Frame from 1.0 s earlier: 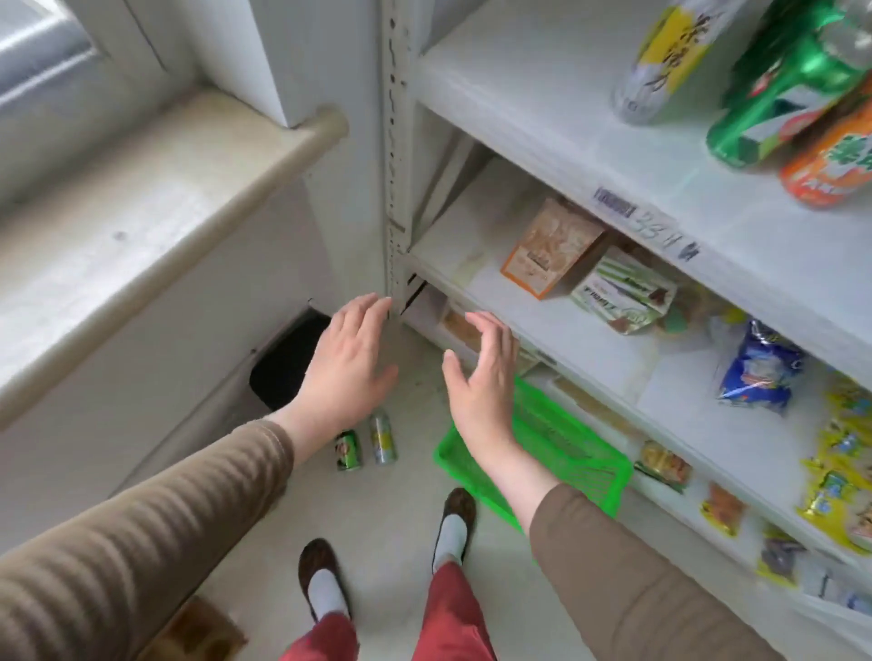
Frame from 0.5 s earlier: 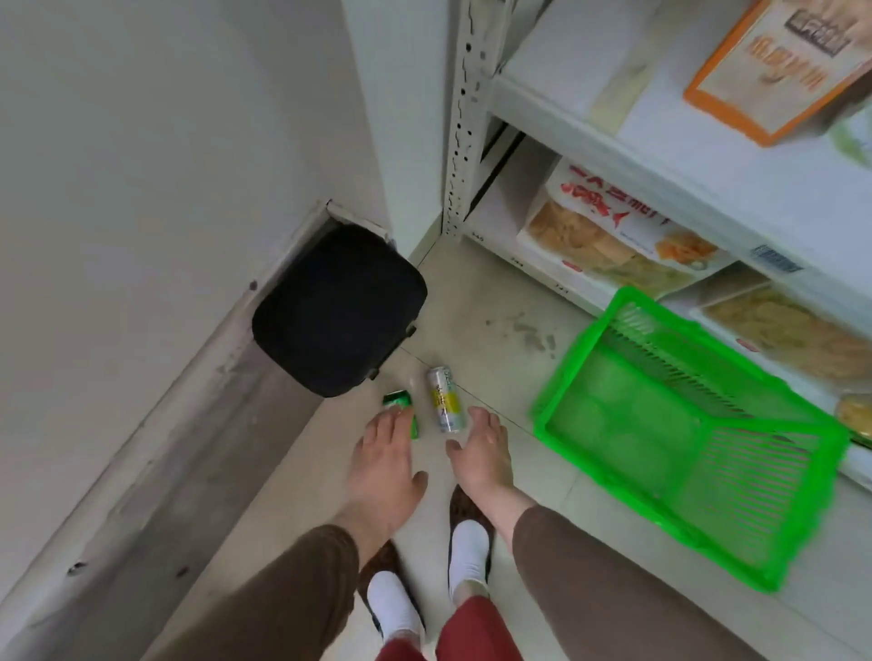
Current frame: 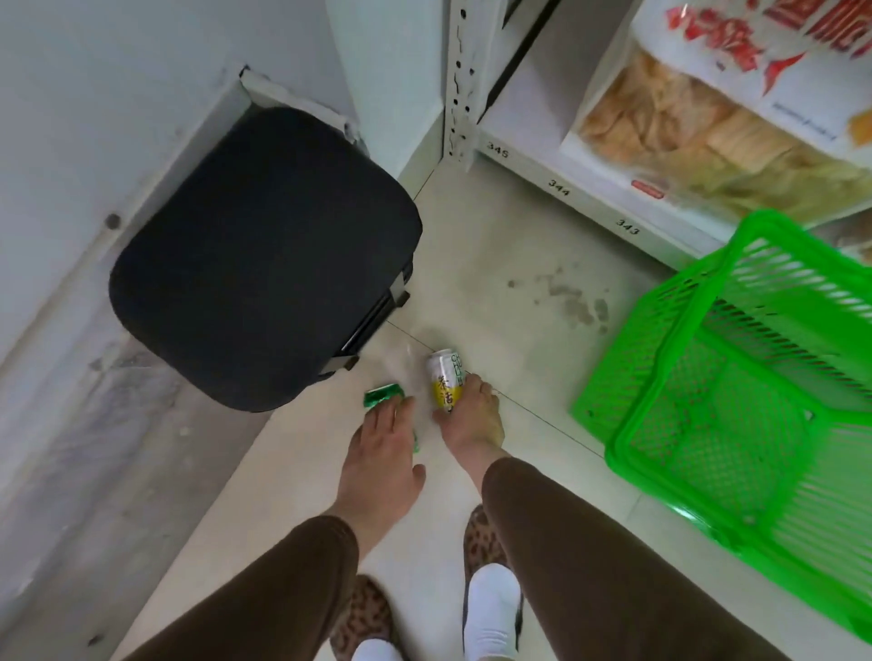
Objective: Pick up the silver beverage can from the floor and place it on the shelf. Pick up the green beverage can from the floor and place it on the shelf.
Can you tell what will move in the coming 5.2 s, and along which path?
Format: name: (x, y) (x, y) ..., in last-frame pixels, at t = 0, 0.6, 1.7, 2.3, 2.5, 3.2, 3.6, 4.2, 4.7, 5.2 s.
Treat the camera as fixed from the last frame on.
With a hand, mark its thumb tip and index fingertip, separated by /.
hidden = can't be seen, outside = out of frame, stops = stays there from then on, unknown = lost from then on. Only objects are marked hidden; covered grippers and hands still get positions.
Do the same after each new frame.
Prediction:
silver can with yellow band: (447, 380) (852, 191) hidden hidden hidden hidden hidden hidden hidden hidden
green 7-Up can: (387, 405) (387, 405) (387, 405) (387, 405) (387, 405) (387, 405) (387, 405) (387, 405) (385, 413) (470, 356)
left hand: (422, 457)/(408, 389) (629, 485)/(570, 246) unknown
right hand: (435, 411)/(465, 384) (719, 280)/(780, 228) unknown

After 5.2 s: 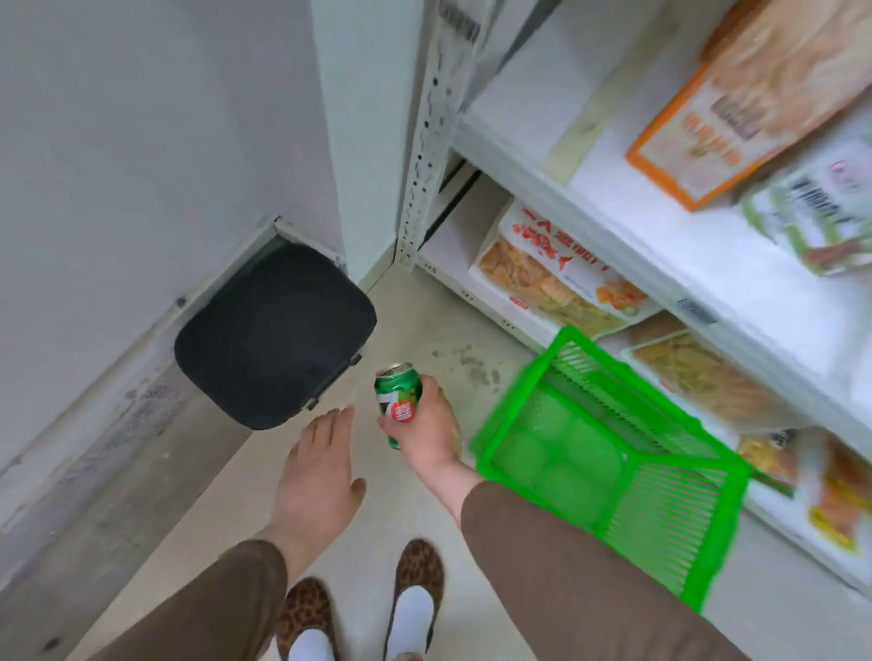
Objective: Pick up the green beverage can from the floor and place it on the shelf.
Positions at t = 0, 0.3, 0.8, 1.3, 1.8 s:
green 7-Up can: (399, 401) (707, 221) hidden hidden hidden
left hand: (364, 470)/(346, 401) (539, 408)/(551, 202) unknown
right hand: (380, 420)/(410, 388) (621, 277)/(716, 203) unknown

